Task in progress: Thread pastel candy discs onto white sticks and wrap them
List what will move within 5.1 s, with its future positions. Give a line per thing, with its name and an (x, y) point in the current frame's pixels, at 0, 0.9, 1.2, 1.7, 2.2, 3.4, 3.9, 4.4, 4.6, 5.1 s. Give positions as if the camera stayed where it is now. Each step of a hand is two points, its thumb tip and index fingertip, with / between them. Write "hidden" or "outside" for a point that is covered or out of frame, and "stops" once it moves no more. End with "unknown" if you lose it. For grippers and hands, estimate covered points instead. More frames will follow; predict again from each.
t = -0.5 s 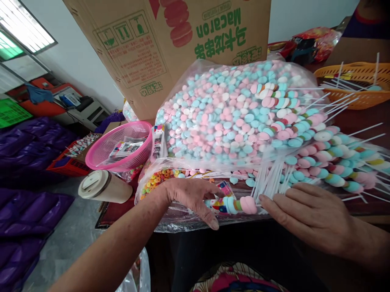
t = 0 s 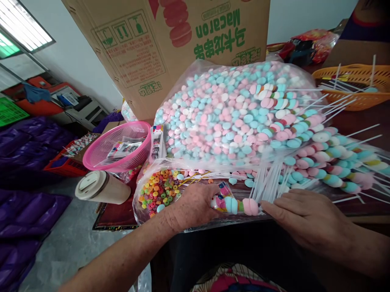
pastel candy skewer on white stick: (241, 206) (237, 211) (235, 203) (233, 203) (228, 209) (216, 202) (209, 211) (181, 257) (175, 253) (160, 246)
clear printed candy wrapper: (218, 204) (228, 211) (232, 203) (233, 203) (227, 209) (216, 203) (206, 205) (181, 259) (204, 228) (159, 252)
left hand: (224, 213)/(225, 202) (249, 242)/(233, 221) (254, 229)/(244, 204) (238, 213)/(232, 202) (240, 228)/(238, 214) (213, 194)/(211, 204) (210, 206)/(213, 214) unknown
right hand: (277, 209)/(261, 208) (269, 210)/(258, 215) (255, 202)/(250, 208) (253, 204)/(246, 210) (250, 210)/(234, 214) (227, 191)/(228, 198) (208, 205)/(209, 212) (209, 228)/(197, 224) (215, 232)/(214, 234) (186, 197)/(187, 204)

